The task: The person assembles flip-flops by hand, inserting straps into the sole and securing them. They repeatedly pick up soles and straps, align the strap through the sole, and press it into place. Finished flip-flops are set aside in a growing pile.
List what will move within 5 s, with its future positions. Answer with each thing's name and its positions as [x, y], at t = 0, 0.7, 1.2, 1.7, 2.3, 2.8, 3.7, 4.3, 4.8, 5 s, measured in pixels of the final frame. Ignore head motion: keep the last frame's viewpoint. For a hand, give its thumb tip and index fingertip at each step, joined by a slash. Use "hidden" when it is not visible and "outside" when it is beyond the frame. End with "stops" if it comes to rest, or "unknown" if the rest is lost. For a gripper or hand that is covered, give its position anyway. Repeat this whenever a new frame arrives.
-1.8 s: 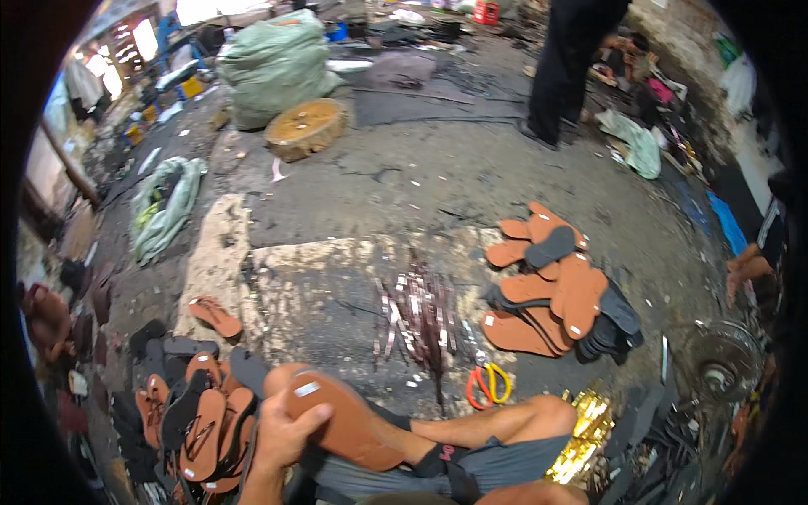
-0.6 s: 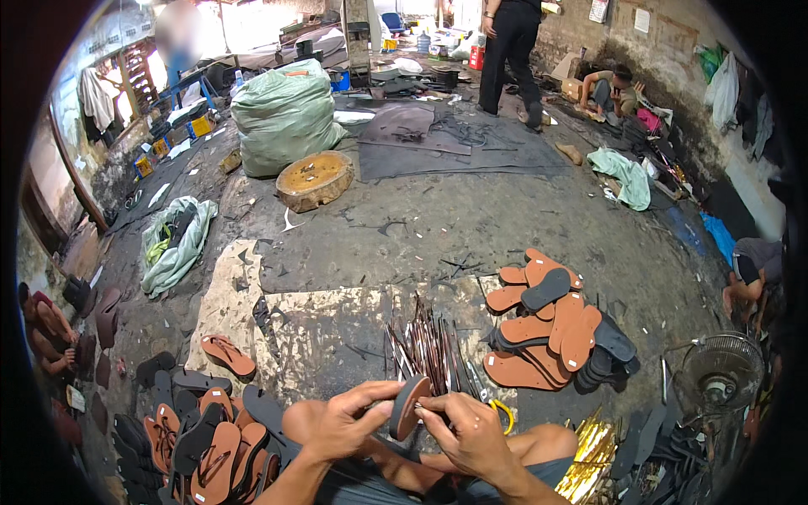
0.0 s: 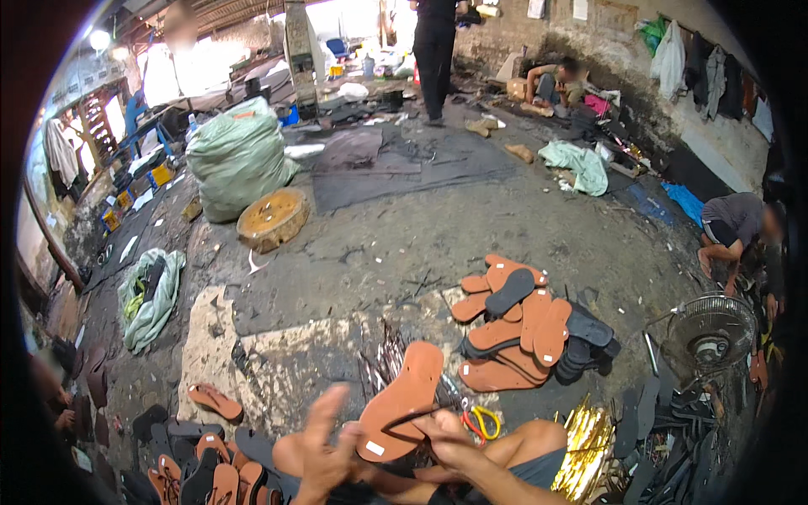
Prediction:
brown flip-flop sole with black underside: [401, 401] [391, 420] [363, 411] [371, 415] [389, 405] [398, 407] hidden hidden hidden hidden
brown flip-flop sole with black underside: [553, 331] [553, 331] [553, 331] [553, 331] [553, 331] [553, 331] [550, 321] [303, 461] [328, 467] [328, 467]
thin dark brown strap: [407, 418] [365, 464] [386, 451] [392, 414] [388, 427] [399, 427] hidden hidden hidden hidden
thin dark brown strap: hidden hidden hidden hidden hidden hidden hidden hidden [419, 385] [359, 419]
left hand: [352, 419]/[345, 396] [319, 396]/[331, 379] [351, 402]/[349, 387] [387, 428]/[379, 412] [401, 437]/[365, 384] [397, 436]/[388, 420] [255, 443]/[250, 416] [299, 472]/[278, 448] [296, 437]/[282, 416] [336, 407]/[335, 391]
right hand: [414, 408]/[402, 410] [407, 431]/[395, 421] [429, 396]/[447, 386] [396, 416]/[405, 407] [388, 434]/[392, 426] [402, 431]/[409, 426] [545, 331]/[556, 313] [419, 368]/[424, 363] [416, 385]/[417, 382] [376, 422]/[370, 422]

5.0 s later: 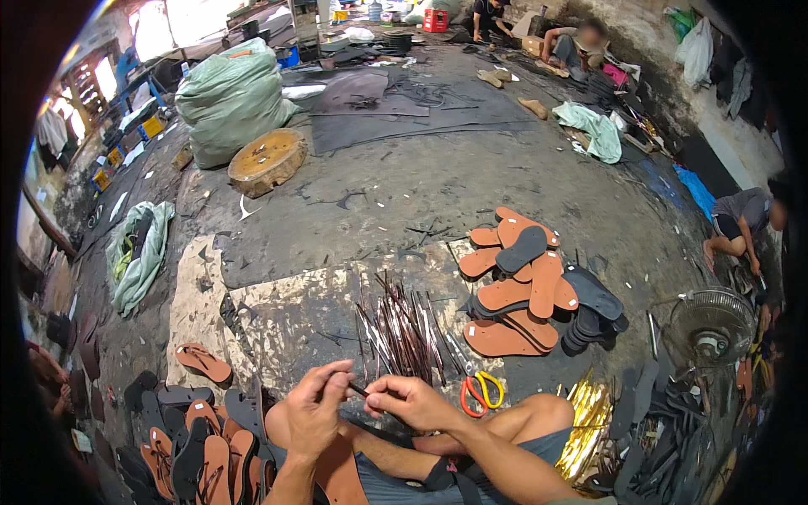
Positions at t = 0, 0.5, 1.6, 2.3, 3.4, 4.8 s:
brown flip-flop sole with black underside: [338, 472] [338, 472] [329, 461] [373, 424] [402, 391] [425, 374]
thin dark brown strap: [359, 389] [351, 408] hidden [385, 426] [399, 381] [432, 310]
left hand: [334, 378]/[333, 357] [320, 397]/[322, 385] [324, 445]/[298, 412] [373, 430]/[370, 404] [393, 403]/[381, 369] [352, 370]/[349, 352]
right hand: [376, 391]/[370, 389] [422, 317]/[425, 313] outside [395, 437]/[400, 426] [397, 394]/[406, 384] [434, 373]/[414, 369]

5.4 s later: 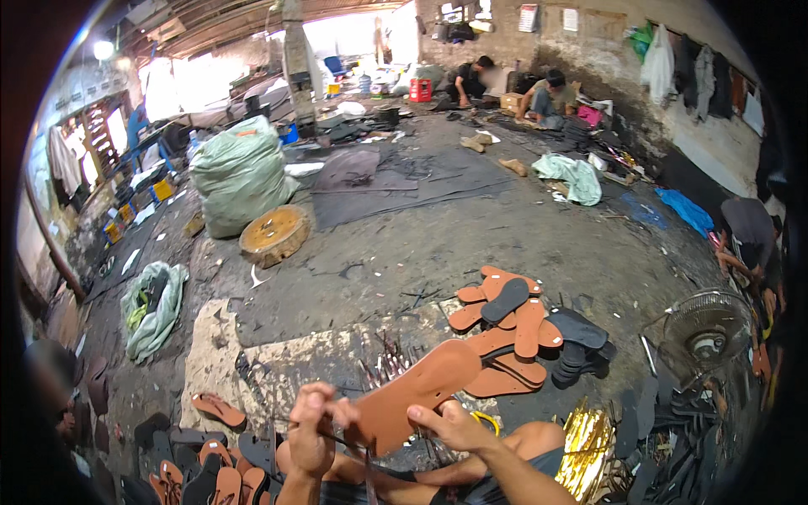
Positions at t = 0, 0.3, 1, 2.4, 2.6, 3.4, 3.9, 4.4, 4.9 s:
brown flip-flop sole with black underside: [410, 395] [377, 399] [382, 394] [356, 401] [343, 402] [364, 407] [366, 387] [399, 405] [399, 396]
thin dark brown strap: [353, 444] [363, 433] [377, 402] [392, 435] [380, 424] [383, 409] [394, 414] [405, 418] [407, 419]
left hand: [338, 409]/[339, 393] [385, 415]/[378, 385] [399, 417]/[385, 378] [350, 394]/[346, 375] [335, 391]/[336, 378] [380, 422]/[367, 401] [385, 423]/[351, 387] [395, 424]/[390, 398] [394, 428]/[381, 392]
right hand: [411, 410]/[398, 411] [399, 407]/[405, 396] [388, 406]/[398, 394] [431, 411]/[435, 400] [412, 437]/[433, 423] [388, 418]/[393, 409] [380, 419]/[387, 409] [408, 421]/[413, 415] [398, 422]/[405, 415]

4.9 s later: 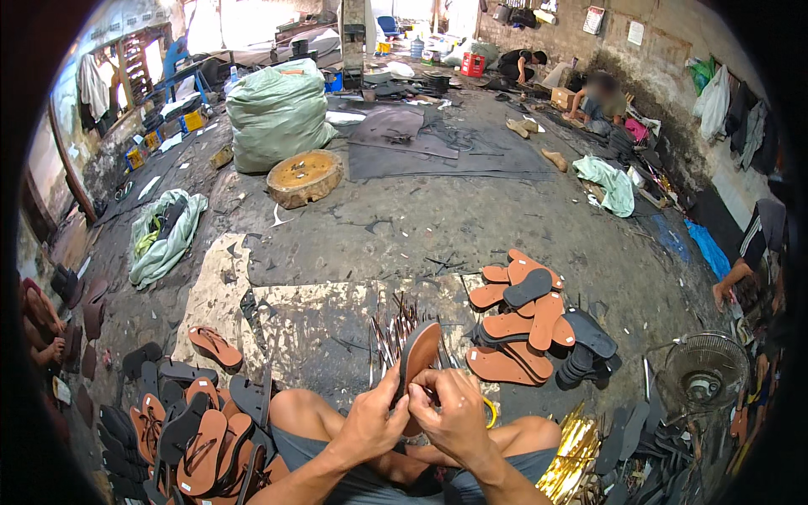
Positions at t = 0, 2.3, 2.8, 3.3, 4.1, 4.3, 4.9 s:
brown flip-flop sole with black underside: [528, 288] [528, 288] [528, 288] [528, 288] [528, 288] [528, 288] [520, 313]
metal floor fan: [703, 375] [702, 355] [690, 359] [699, 372] [692, 359] stops
right hand: [413, 390]/[423, 385] [740, 331]/[737, 337] [731, 330]/[730, 333] [737, 347]/[745, 356] [648, 329]/[657, 318] [590, 333]/[600, 328] [556, 339]/[571, 330]

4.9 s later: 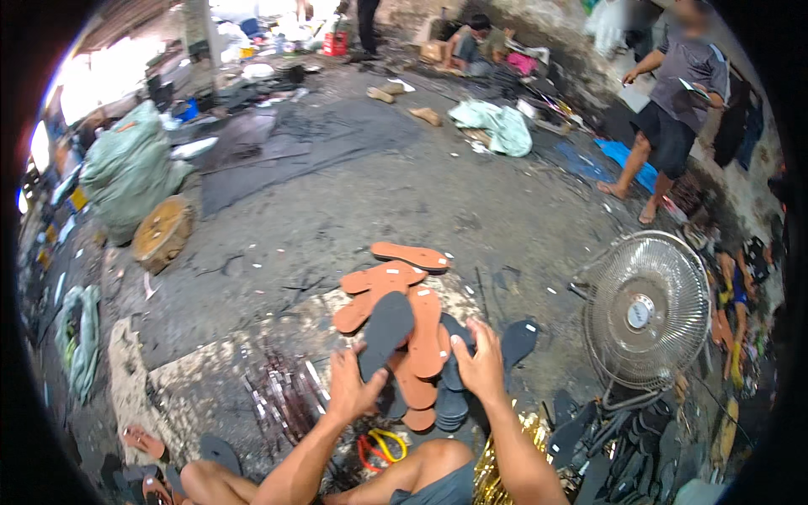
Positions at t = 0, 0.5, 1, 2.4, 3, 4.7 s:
brown flip-flop sole with black underside: [385, 335] [228, 495] outside outside outside [246, 496]
thin dark brown strap: hidden hidden [328, 416] outside hidden [254, 492]
left hand: [384, 378]/[360, 347] [213, 486]/[191, 458] outside/[178, 484] outside/[221, 496] outside/[198, 487] outside/[235, 477]
right hand: [448, 348]/[467, 327] [253, 500]/[240, 472] [327, 417]/[333, 412] outside unknown

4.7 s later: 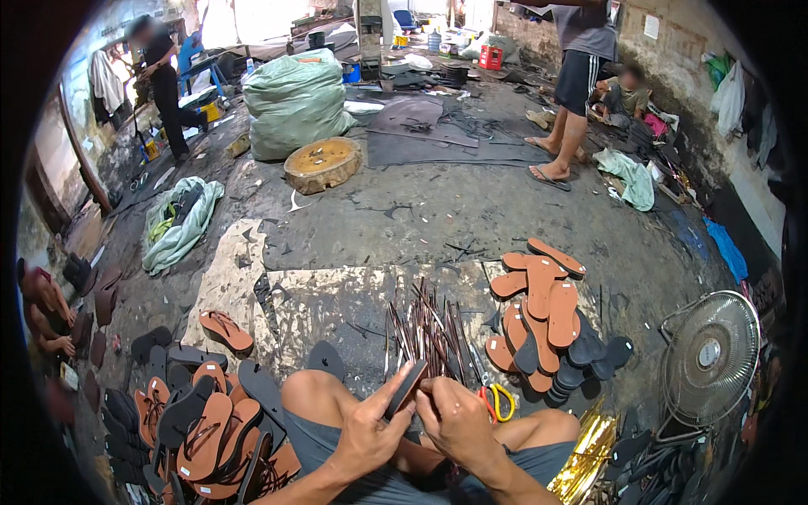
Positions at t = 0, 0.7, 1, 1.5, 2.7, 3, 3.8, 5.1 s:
brown flip-flop sole with black underside: [407, 390] [415, 370] [434, 374] [435, 378] [402, 383] [407, 381] [418, 374] [206, 443]
thin dark brown strap: [420, 386] [450, 339] [435, 392] [380, 422] [379, 406] [385, 404] [415, 401] [206, 439]
left hand: [412, 407]/[407, 367] [389, 383]/[396, 367] [387, 393]/[388, 374] [364, 396]/[372, 382] [413, 402]/[412, 387] [418, 401]/[409, 373] [412, 406]/[407, 379] [286, 312]/[279, 274]
right hand: [419, 396]/[426, 388] [440, 406]/[423, 403] [442, 390]/[429, 386] [448, 390]/[432, 380] [426, 391]/[437, 385] [423, 392]/[434, 382] [415, 408]/[427, 404] [452, 359]/[454, 347]

